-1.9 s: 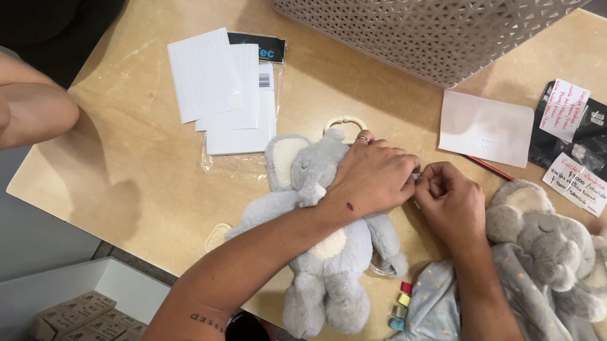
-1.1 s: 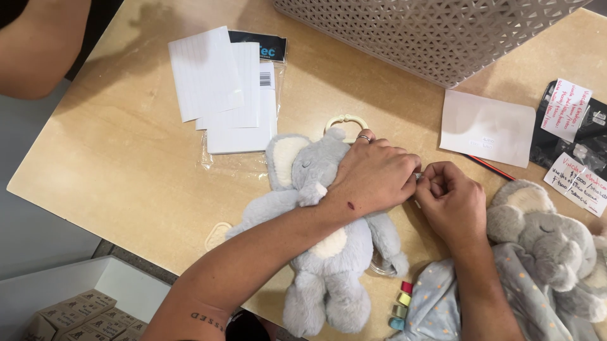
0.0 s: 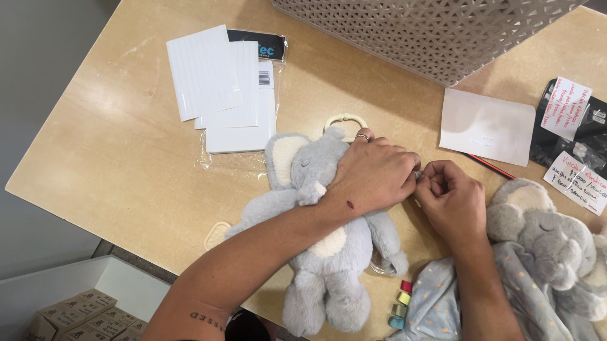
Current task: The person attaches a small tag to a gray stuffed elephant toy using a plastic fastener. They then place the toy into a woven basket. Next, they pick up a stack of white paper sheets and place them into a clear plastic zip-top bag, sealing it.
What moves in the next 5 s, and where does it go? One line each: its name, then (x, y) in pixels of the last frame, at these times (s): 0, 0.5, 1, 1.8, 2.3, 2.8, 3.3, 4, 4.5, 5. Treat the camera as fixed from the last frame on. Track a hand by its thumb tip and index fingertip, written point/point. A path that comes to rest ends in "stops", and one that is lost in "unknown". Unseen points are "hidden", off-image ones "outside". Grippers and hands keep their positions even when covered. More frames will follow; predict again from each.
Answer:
glossy label backing sheet: (487, 127) (487, 127) (487, 127) (487, 127) (487, 123) (463, 144) (478, 143) (490, 151) (493, 169) (492, 155)
small white price sticker: hidden hidden hidden hidden hidden hidden (464, 167) (457, 177) (443, 174) (446, 171)
left hand: (414, 172)/(402, 176) (416, 170)/(402, 174) (416, 167)/(403, 173) (420, 163)/(409, 169) (418, 166)/(403, 171) (412, 172)/(408, 159) (419, 169)/(432, 147) (446, 175)/(450, 165) (452, 182)/(441, 165) (434, 168)/(434, 168)
right hand: (424, 183)/(427, 181) (424, 181)/(427, 181) (426, 181)/(428, 180) (432, 165)/(426, 169) (493, 153)/(504, 142) (468, 161)/(477, 162) (488, 154)/(536, 141) (480, 177)/(476, 144) (458, 185)/(468, 168) (460, 180)/(466, 166)

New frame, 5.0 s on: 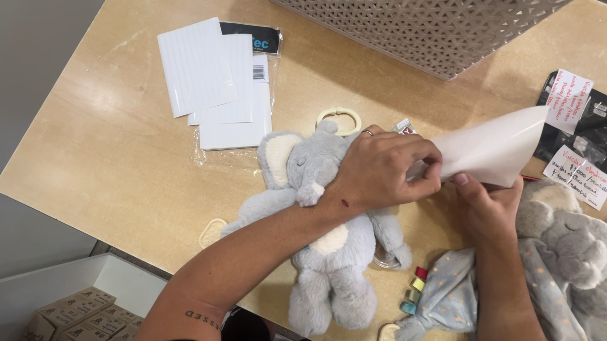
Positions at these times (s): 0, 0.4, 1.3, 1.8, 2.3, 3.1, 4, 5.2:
glossy label backing sheet: (491, 150) (510, 131) (492, 123) stops
small white price sticker: (444, 167) (447, 164) (460, 172) (460, 175) (464, 180) (447, 158) hidden (442, 154)
left hand: (432, 164)/(432, 164) (441, 157)/(430, 160) (452, 169)/(421, 171) (454, 176)/(422, 174) (429, 169)/(424, 163) (400, 154)/(421, 129) (426, 146)/(440, 139) (422, 167)/(450, 149)
right hand: (458, 176)/(465, 162) (542, 141)/(509, 155) (504, 143)/(469, 172) (461, 181)/(445, 185) (469, 185)/(462, 184) (478, 158)/(449, 168) (438, 171)/(421, 150) (443, 157)/(444, 160)

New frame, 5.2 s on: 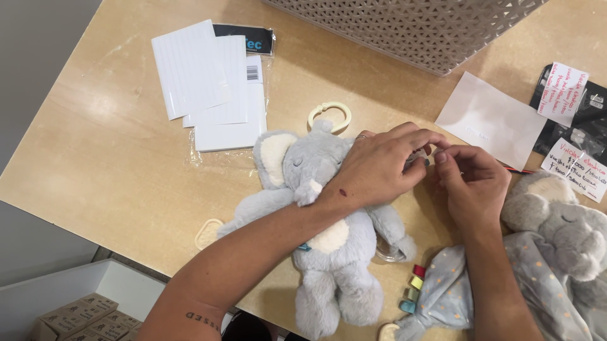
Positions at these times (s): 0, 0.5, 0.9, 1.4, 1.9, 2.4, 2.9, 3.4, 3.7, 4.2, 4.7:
gray stuffed elephant toy: (325, 226) (325, 225) (326, 227) (326, 226) (318, 212) (320, 222) (328, 243) stops
small white price sticker: (437, 151) (444, 149) (437, 154) (458, 146) (447, 148) (418, 158) (429, 153) stops
left hand: (417, 163)/(445, 145) (434, 156)/(430, 150) (427, 161)/(422, 159) (430, 175)/(431, 128) (388, 156)/(411, 87) (390, 138)/(399, 124) (408, 164)/(420, 142) (409, 167)/(422, 144) stops
right hand: (439, 153)/(440, 156) (450, 154)/(446, 158) (445, 156)/(442, 154) (463, 150)/(462, 153) (453, 150)/(450, 154) (424, 162)/(420, 165) (437, 160)/(435, 164) (434, 159)/(434, 164) (430, 159)/(432, 165) stops

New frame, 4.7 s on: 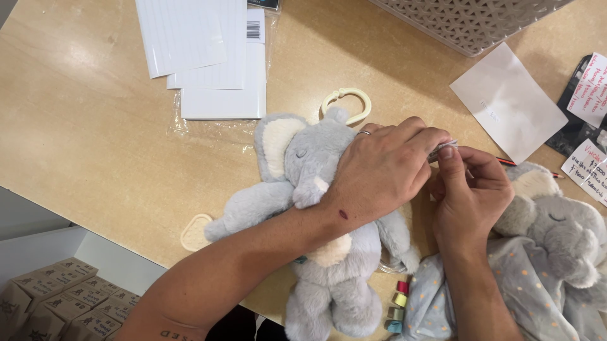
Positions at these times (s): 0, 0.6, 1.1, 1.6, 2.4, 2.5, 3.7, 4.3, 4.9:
small white price sticker: (447, 144) (448, 145) (450, 146) (446, 152) (445, 155) (446, 160) (442, 152) hidden hidden
left hand: (427, 161)/(444, 138) (425, 158)/(446, 137) (422, 157)/(444, 135) (437, 154)/(432, 146) (438, 156)/(430, 150) (439, 157)/(431, 153) (434, 155)/(424, 155) (460, 172)/(460, 116) (337, 211)/(347, 168)
right hand: (448, 149)/(450, 158) (450, 146)/(461, 167) (466, 149)/(457, 156) (456, 160)/(452, 161) (457, 152)/(444, 160) (469, 152)/(449, 157) (445, 152)/(441, 165) (478, 151)/(440, 149) (468, 146)/(437, 145)

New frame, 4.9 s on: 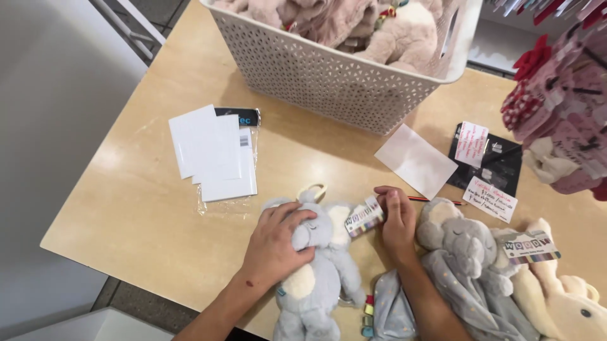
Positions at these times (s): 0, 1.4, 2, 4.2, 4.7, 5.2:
gray stuffed elephant toy: (311, 265) (440, 24) outside stops
gray elephant comforter with dotted blanket: (455, 279) (455, 279) (437, 303) (372, 41) outside outside
left hand: (311, 249)/(313, 218) (416, 78)/(426, 23) (375, 251)/(383, 222) (322, 58)/(332, 25) (313, 48)/(325, 9) (312, 27)/(316, 19)
right hand: (393, 191)/(375, 193) (379, 200)/(374, 203) (414, 312)/(470, 300) unknown

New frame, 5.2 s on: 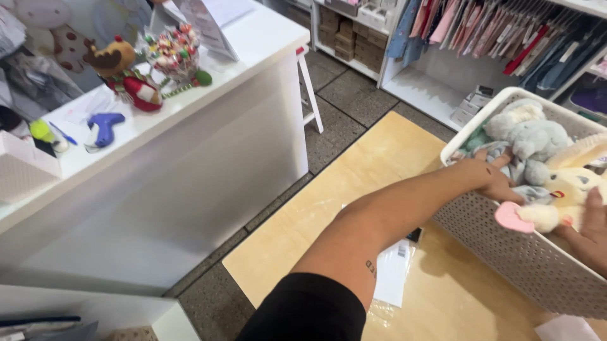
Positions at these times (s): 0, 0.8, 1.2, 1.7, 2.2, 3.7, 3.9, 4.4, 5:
gray elephant comforter with dotted blanket: (507, 166) (499, 180) stops
cream plush bunny: hidden outside outside (578, 227) stops
stack of white label sheets: (356, 225) (356, 225) (359, 245) (360, 257) (364, 268) outside outside outside outside
clear plastic label bag with black header: (394, 270) (394, 270) (388, 265) (383, 270) (377, 276) (371, 303) (371, 303) (376, 330) outside
left hand: (531, 201)/(519, 182) (485, 210)/(477, 199) (385, 307)/(396, 282) (350, 276)/(328, 242) (350, 277)/(341, 253) (354, 297)/(369, 273) (368, 281)/(369, 278) (385, 285)/(386, 277) outside/(378, 296)

